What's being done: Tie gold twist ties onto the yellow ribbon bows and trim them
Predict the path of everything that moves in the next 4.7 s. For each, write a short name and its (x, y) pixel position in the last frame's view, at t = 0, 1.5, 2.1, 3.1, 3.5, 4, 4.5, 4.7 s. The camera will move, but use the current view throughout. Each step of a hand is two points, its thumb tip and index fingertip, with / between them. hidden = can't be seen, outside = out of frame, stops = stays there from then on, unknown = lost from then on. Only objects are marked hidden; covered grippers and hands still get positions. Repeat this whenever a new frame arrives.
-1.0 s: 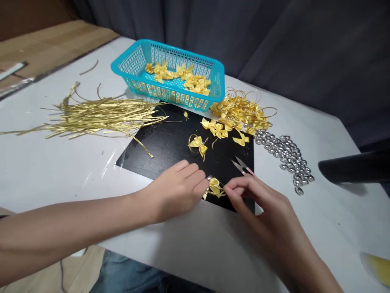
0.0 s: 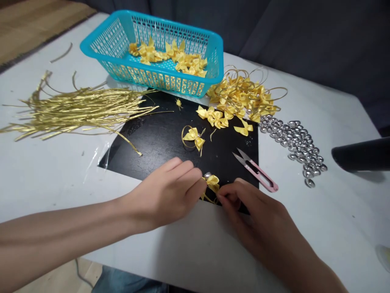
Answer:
gold twist tie: (213, 200) (211, 190) hidden (206, 199) (206, 195) (206, 196) (210, 196) (211, 195)
left hand: (200, 181)/(193, 193) (199, 182)/(200, 189) (202, 187)/(201, 185) (200, 185)/(197, 184) (201, 186)/(199, 185) (200, 185)/(199, 185) (198, 189)/(199, 187) (200, 194)/(200, 181)
right hand: (222, 195)/(220, 203) (222, 191)/(214, 198) (217, 191)/(211, 199) (210, 202)/(208, 198) (209, 200)/(212, 201) (207, 201)/(211, 197) (210, 190)/(211, 196) (216, 187)/(214, 193)

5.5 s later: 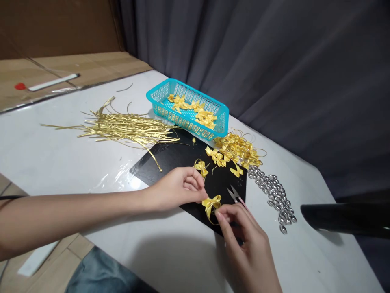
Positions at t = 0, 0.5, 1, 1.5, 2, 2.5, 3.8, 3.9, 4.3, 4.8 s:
yellow ribbon bow with silver bell: (211, 203) (212, 202) (214, 202) (213, 200) (214, 201) (212, 192) (210, 199) (211, 199) (210, 202) (209, 207)
gold twist tie: (212, 219) (212, 218) (213, 219) (212, 219) (212, 220) (215, 207) (226, 209) (228, 208) (226, 207) (225, 213)
left hand: (210, 198)/(202, 188) (210, 196)/(200, 187) (212, 196)/(202, 187) (218, 211)/(206, 195) (216, 203)/(210, 190) (217, 193)/(203, 182) (211, 199)/(201, 195) (213, 201)/(201, 196) (209, 206)/(199, 199) (206, 209)/(198, 200)
right hand: (220, 213)/(215, 219) (220, 212)/(215, 218) (221, 212)/(216, 217) (220, 213)/(214, 217) (221, 214)/(215, 219) (222, 214)/(217, 219) (272, 210)/(272, 220) (270, 210)/(271, 217) (275, 208)/(278, 210) (281, 216)/(285, 219)

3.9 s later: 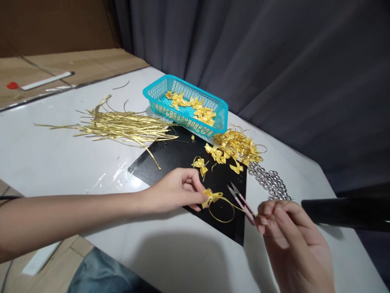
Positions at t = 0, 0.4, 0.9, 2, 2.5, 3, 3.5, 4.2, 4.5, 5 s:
yellow ribbon bow with silver bell: (211, 197) (210, 199) (209, 204) (209, 207) (204, 203) (206, 207) (206, 207) (213, 218) (219, 217) (218, 216)
gold twist tie: (229, 205) (226, 204) (225, 210) hidden (211, 215) (211, 215) (212, 216) (224, 224) (231, 228) (226, 206)
left hand: (213, 198)/(201, 194) (209, 204)/(199, 197) (206, 206)/(198, 198) (211, 210)/(209, 208) (203, 202)/(199, 200) (202, 203)/(199, 202) (203, 203)/(197, 203) (208, 209)/(212, 215) (211, 220)/(217, 210) (212, 215)/(208, 216)
right hand: (272, 206)/(272, 213) (277, 204)/(279, 206) (284, 213)/(287, 215) (214, 201)/(212, 203) (214, 202)/(211, 204) (213, 202)/(210, 205) (213, 202)/(210, 205) (217, 207)/(217, 211) (223, 210)/(222, 213) (240, 199)/(237, 200)

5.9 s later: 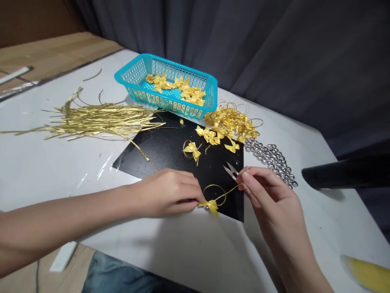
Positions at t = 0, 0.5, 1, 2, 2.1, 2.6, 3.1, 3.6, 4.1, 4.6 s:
yellow ribbon bow with silver bell: (210, 206) (210, 213) (210, 213) (213, 216) (215, 213) (208, 213) (209, 212) (209, 209) (208, 205) (208, 203)
gold twist tie: (219, 194) (221, 201) (220, 201) (225, 207) (225, 206) (211, 189) (210, 187) (213, 190) (211, 186) (211, 184)
left hand: (200, 202)/(204, 207) (203, 205)/(207, 205) (203, 206)/(198, 213) (199, 209)/(197, 217) (199, 208)/(200, 217) (197, 206)/(206, 210) (201, 206)/(205, 210) (200, 204)/(197, 210) (200, 200)/(197, 206) (199, 198)/(195, 204)
right hand: (244, 174)/(243, 175) (221, 182)/(222, 183) (230, 197)/(225, 196) (254, 209)/(261, 214) (254, 203)/(261, 207) (218, 202)/(217, 208) (219, 204)/(218, 208) (222, 211)/(219, 222) (221, 210)/(218, 222) (223, 206)/(217, 218)

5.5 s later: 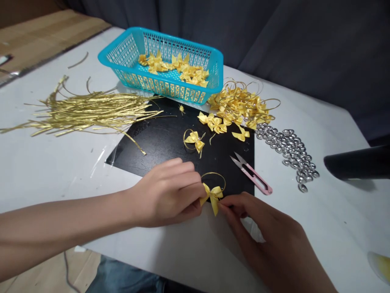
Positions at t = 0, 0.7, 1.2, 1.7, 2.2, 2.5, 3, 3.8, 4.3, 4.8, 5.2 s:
yellow ribbon bow with silver bell: (211, 196) (213, 189) (214, 187) (216, 187) (215, 184) (212, 178) (213, 183) (211, 188) (216, 208) (218, 202) (219, 207)
gold twist tie: (215, 174) (216, 168) (218, 167) (220, 167) (217, 164) (213, 157) (216, 164) (219, 172) (232, 205) (231, 196) (227, 192)
left hand: (201, 193)/(199, 200) (200, 190)/(200, 197) (202, 191)/(193, 201) (203, 190)/(202, 198) (207, 191)/(204, 196) (204, 183)/(201, 183) (206, 186)/(199, 191) (205, 187)/(198, 192) (207, 208)/(200, 212) (209, 202)/(199, 208) (210, 202)/(202, 206)
right hand: (229, 206)/(220, 212) (227, 203)/(221, 207) (224, 200)/(219, 204) (217, 199)/(216, 202) (212, 192)/(214, 201) (208, 197)/(209, 200) (208, 192)/(209, 201) (243, 214)/(241, 207) (215, 199)/(216, 202) (220, 188)/(220, 193) (224, 186)/(224, 190)

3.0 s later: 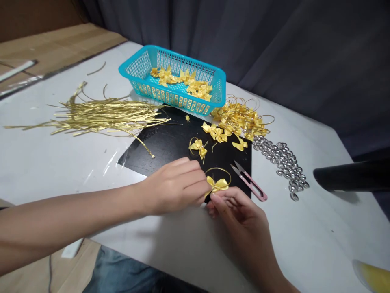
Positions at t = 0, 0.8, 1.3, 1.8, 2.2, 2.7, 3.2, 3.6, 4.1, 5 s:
yellow ribbon bow with silver bell: (216, 186) (215, 190) (219, 208) (220, 203) (222, 207) (222, 207) (221, 208) (224, 208) (225, 218) (208, 194)
gold twist tie: (219, 169) (222, 176) (232, 205) (232, 198) (228, 195) (224, 188) (228, 190) (230, 190) (235, 197) (219, 184)
left hand: (210, 188)/(203, 192) (209, 188)/(202, 193) (212, 206)/(204, 211) (213, 201)/(203, 207) (214, 201)/(206, 206) (211, 197)/(214, 202) (213, 198)/(215, 200) (211, 201)/(216, 203) (212, 210)/(214, 214) (204, 200)/(215, 184)
right hand: (212, 194)/(211, 202) (243, 212)/(242, 205) (218, 200)/(218, 203) (222, 191)/(221, 195) (225, 189)/(225, 193) (232, 189)/(230, 194) (222, 194)/(223, 198) (227, 188)/(229, 195) (259, 171)/(260, 173) (235, 179)/(237, 182)

